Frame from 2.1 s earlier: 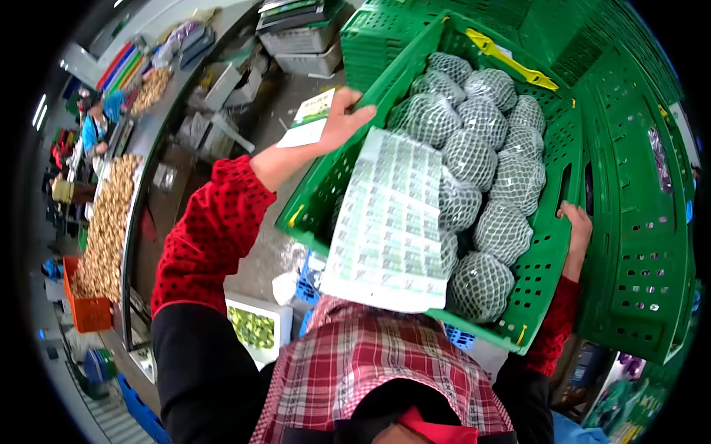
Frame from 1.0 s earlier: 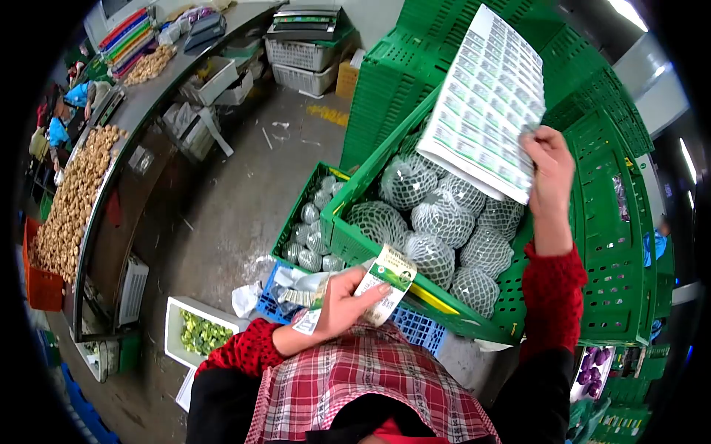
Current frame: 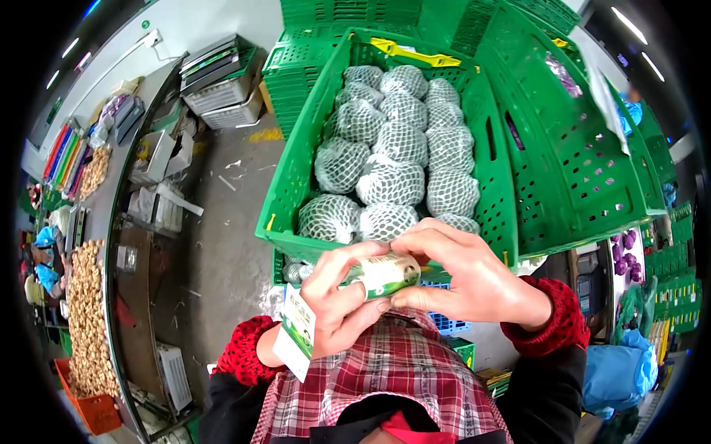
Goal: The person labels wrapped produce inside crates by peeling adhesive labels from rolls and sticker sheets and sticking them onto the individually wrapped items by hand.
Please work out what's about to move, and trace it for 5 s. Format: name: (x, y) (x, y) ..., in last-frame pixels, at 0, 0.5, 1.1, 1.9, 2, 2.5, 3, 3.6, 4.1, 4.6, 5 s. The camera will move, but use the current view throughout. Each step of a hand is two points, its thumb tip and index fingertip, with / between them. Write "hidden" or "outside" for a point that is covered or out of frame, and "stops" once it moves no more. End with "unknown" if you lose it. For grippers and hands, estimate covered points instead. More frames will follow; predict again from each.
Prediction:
strip of green and white labels: (380, 275) (322, 303) (285, 266) (325, 239) (299, 228) (349, 236) (375, 248) (387, 218) (402, 231) (380, 222) (373, 251)
green and white produce label: hidden (342, 298) (337, 263) (332, 228) stops
green and white produce label: hidden hidden hidden (444, 173) (420, 221) (395, 234) hidden hidden (396, 224) stops
green and white produce label: hidden hidden hidden hidden hidden (353, 231) (377, 236) (393, 215) (463, 125) (446, 242) (447, 234)
green and white produce label: hidden hidden hidden hidden hidden hidden hidden hidden hidden (385, 215) (376, 251)
left hand: (379, 300)/(383, 279) (333, 322)/(331, 307) (280, 283)/(283, 268) (327, 270)/(324, 256) (304, 256)/(302, 242) (337, 263)/(340, 245) (366, 267)/(372, 236) (391, 244)/(395, 220) (383, 250)/(382, 229) (368, 248)/(372, 226) (384, 264)/(379, 254)
right hand: (412, 294)/(410, 248) (331, 288)/(340, 269) (317, 225)/(311, 211) (442, 180)/(452, 176) (421, 210)/(430, 203) (391, 235)/(390, 205) (395, 246)/(395, 221) (412, 223)/(408, 196) (471, 135)/(479, 133) (450, 240)/(450, 221) (396, 252)/(396, 237)

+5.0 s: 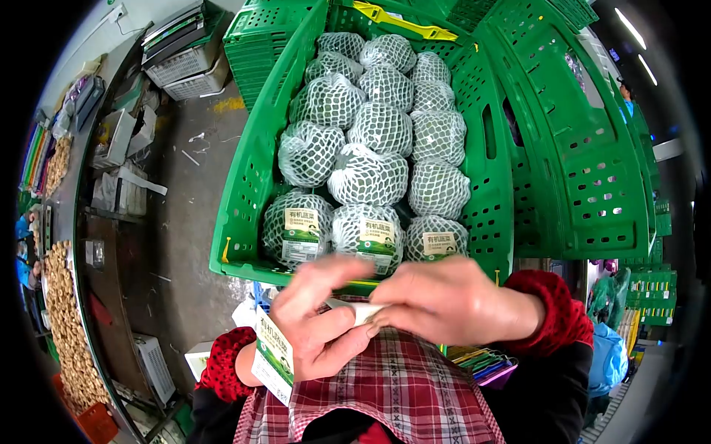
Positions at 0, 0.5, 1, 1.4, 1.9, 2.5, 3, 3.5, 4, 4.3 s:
strip of green and white labels: (358, 311) (350, 283) (316, 291) (322, 319) (356, 289) (295, 275) (329, 284) (326, 257) (289, 270) (303, 278)
green and white produce label: (361, 311) (425, 193) (414, 194) (430, 190) stops
green and white produce label: hidden (353, 275) (315, 283) (320, 321) (375, 181) (368, 181) stops
green and white produce label: hidden hidden hidden hidden (361, 286) (295, 272) (358, 208) (431, 133) stops
green and white produce label: hidden hidden hidden hidden hidden hidden hidden (337, 234) (310, 250) (316, 263)
left hand: (371, 324)/(366, 312) (341, 322)/(339, 303) (314, 324)/(309, 304) (328, 330)/(320, 314) (340, 333)/(324, 330) (291, 314)/(285, 299) (320, 312)/(309, 303) (315, 304)/(310, 289) (287, 287)/(279, 268) (311, 295)/(299, 288)
right hand: (387, 312)/(387, 298) (435, 186)/(446, 178) (408, 204)/(418, 187) (344, 319)/(340, 303) (390, 180)/(398, 182) (345, 208)/(351, 187) (397, 174)/(400, 166) (436, 139)/(449, 112) (316, 263)/(303, 230) (346, 217)/(346, 202)

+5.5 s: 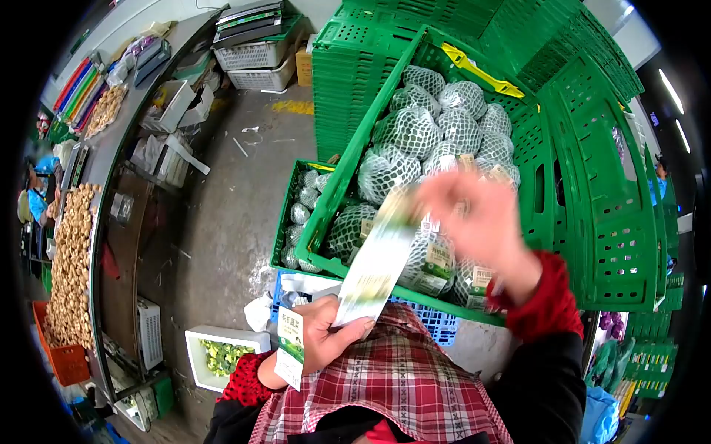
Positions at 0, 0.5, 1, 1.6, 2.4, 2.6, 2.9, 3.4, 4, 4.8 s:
strip of green and white labels: (364, 291) (332, 267) (363, 270) (364, 246) (371, 243) (385, 206) (406, 229) (404, 196) (413, 219) (407, 195)
green and white produce label: (389, 228) (392, 193) (393, 174) (393, 174) (393, 174) (393, 174) (393, 174) hidden hidden hidden
green and white produce label: hidden (337, 259) (366, 264) (444, 114) (395, 133) (411, 129) stops
green and white produce label: hidden hidden hidden hidden hidden (422, 161) (436, 186) (468, 130) stops
green and white produce label: hidden hidden hidden hidden hidden hidden hidden (448, 151) (456, 174) (496, 143)
left hand: (358, 322)/(358, 306) (324, 305)/(321, 287) (359, 285)/(358, 259) (394, 189)/(404, 166) (401, 193)/(409, 179) (396, 181)/(396, 170) (435, 197)/(421, 193) (411, 173)/(402, 171) (423, 188)/(419, 173) (419, 187)/(409, 182)
right hand: (421, 201)/(423, 195) (386, 191)/(384, 164) (378, 277)/(374, 253) (453, 114)/(461, 112) (404, 141)/(414, 117) (443, 134)/(437, 129) (453, 186)/(457, 182) (471, 131)/(492, 128) (447, 183)/(446, 174) (491, 151)/(507, 133)

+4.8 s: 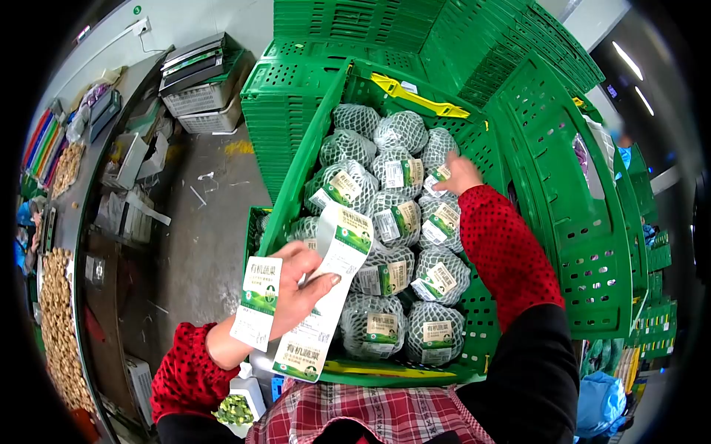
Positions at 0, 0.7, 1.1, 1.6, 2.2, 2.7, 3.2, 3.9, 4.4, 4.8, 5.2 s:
strip of green and white labels: (325, 291) (309, 318) (330, 285) (325, 259) (320, 308) (329, 254) (315, 298) (328, 277) (321, 266) (317, 307) (302, 301)
green and white produce label: (348, 242) (335, 254) (451, 127) (434, 145) (440, 145) stops
green and white produce label: hidden hidden (361, 220) (349, 197) (342, 244) (409, 130) stops
green and white produce label: hidden hidden hidden hidden hidden (358, 205) (352, 231) (349, 137) (346, 147) stops
green and white produce label: hidden hidden hidden hidden hidden hidden hidden (361, 225) (341, 202) (343, 235) (327, 227)
left hand: (336, 281)/(326, 276) (331, 273)/(330, 251) (347, 258)/(334, 259) (334, 237)/(331, 229) (351, 262)/(340, 258) (337, 236)/(335, 223) (343, 249)/(337, 233) (351, 255)/(342, 249) (334, 234)/(326, 232) (345, 254)/(332, 248) (336, 241)/(324, 230)
right hand: (435, 187)/(452, 163) (349, 260)/(345, 239) (451, 125)/(460, 123) (431, 152)/(441, 130) (366, 235)/(363, 225) (407, 130)/(428, 112) (367, 230)/(362, 216) (359, 139)/(372, 140) (352, 130)/(358, 132) (355, 241)/(359, 226) (344, 233)/(339, 212)

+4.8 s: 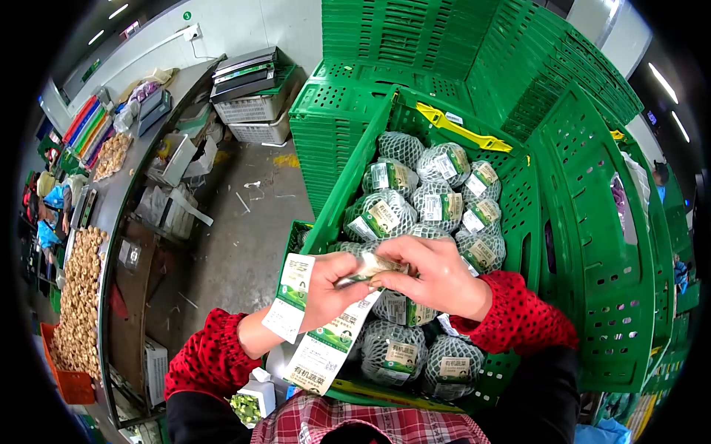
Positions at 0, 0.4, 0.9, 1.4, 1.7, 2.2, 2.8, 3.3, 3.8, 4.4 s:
sheets of small green stickers: (638, 181) (638, 181) (638, 181) (638, 181) (638, 181) (638, 181) (601, 207) (308, 326) (276, 375) (215, 343)
strip of green and white labels: (337, 331) (324, 323) (341, 294) (334, 291) (327, 293) (346, 358) (305, 367) (254, 377) (215, 365) (215, 393)
green and white produce label: (372, 266) (357, 257) (418, 131) (390, 144) (393, 145) (398, 148) stops
left hand: (371, 285)/(359, 278) (364, 272)/(354, 260) (362, 276)/(342, 277) (353, 262)/(345, 255) (342, 251)/(321, 258) (377, 325)/(363, 324) (319, 295)/(282, 304) (274, 335)/(260, 282) (234, 329)/(234, 327) (142, 288)/(129, 264)
right hand: (382, 274)/(387, 261) (371, 266)/(370, 245) (428, 130)/(434, 133) (392, 144)/(404, 134) (391, 161)/(383, 155) (505, 310)/(521, 294) (611, 275)/(627, 259) (371, 358)/(350, 349) (292, 423)/(281, 405) (306, 349)/(317, 326)

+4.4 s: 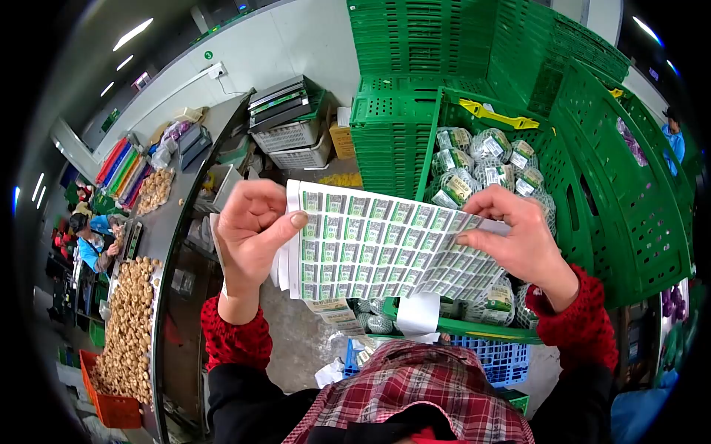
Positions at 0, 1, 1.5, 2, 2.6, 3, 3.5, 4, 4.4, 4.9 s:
sheets of small green stickers: (391, 246) (403, 254) (418, 254) (407, 255) (395, 247) (390, 248) (421, 253) (427, 245) (411, 254) (407, 260)
strip of green and white labels: (378, 314) (406, 317) (419, 318) (413, 314) (415, 302) (415, 296) (429, 306) (427, 300) (418, 306) (423, 313)
left hand: (303, 216)/(292, 192) (339, 197)/(340, 196) (352, 184)/(359, 191) (334, 194)/(341, 200) (321, 200)/(327, 204) (301, 204)/(306, 212) (341, 181)/(347, 187) (399, 208)/(400, 206) (394, 229)/(387, 219) (383, 199)/(384, 208)
right hand: (464, 237)/(471, 213) (444, 219)/(444, 195) (447, 227)/(449, 221) (537, 210)/(543, 214) (529, 177)/(539, 171) (526, 150)/(537, 136) (540, 264)/(548, 245) (476, 238)/(478, 199) (436, 233)/(436, 207) (450, 239)/(454, 233)

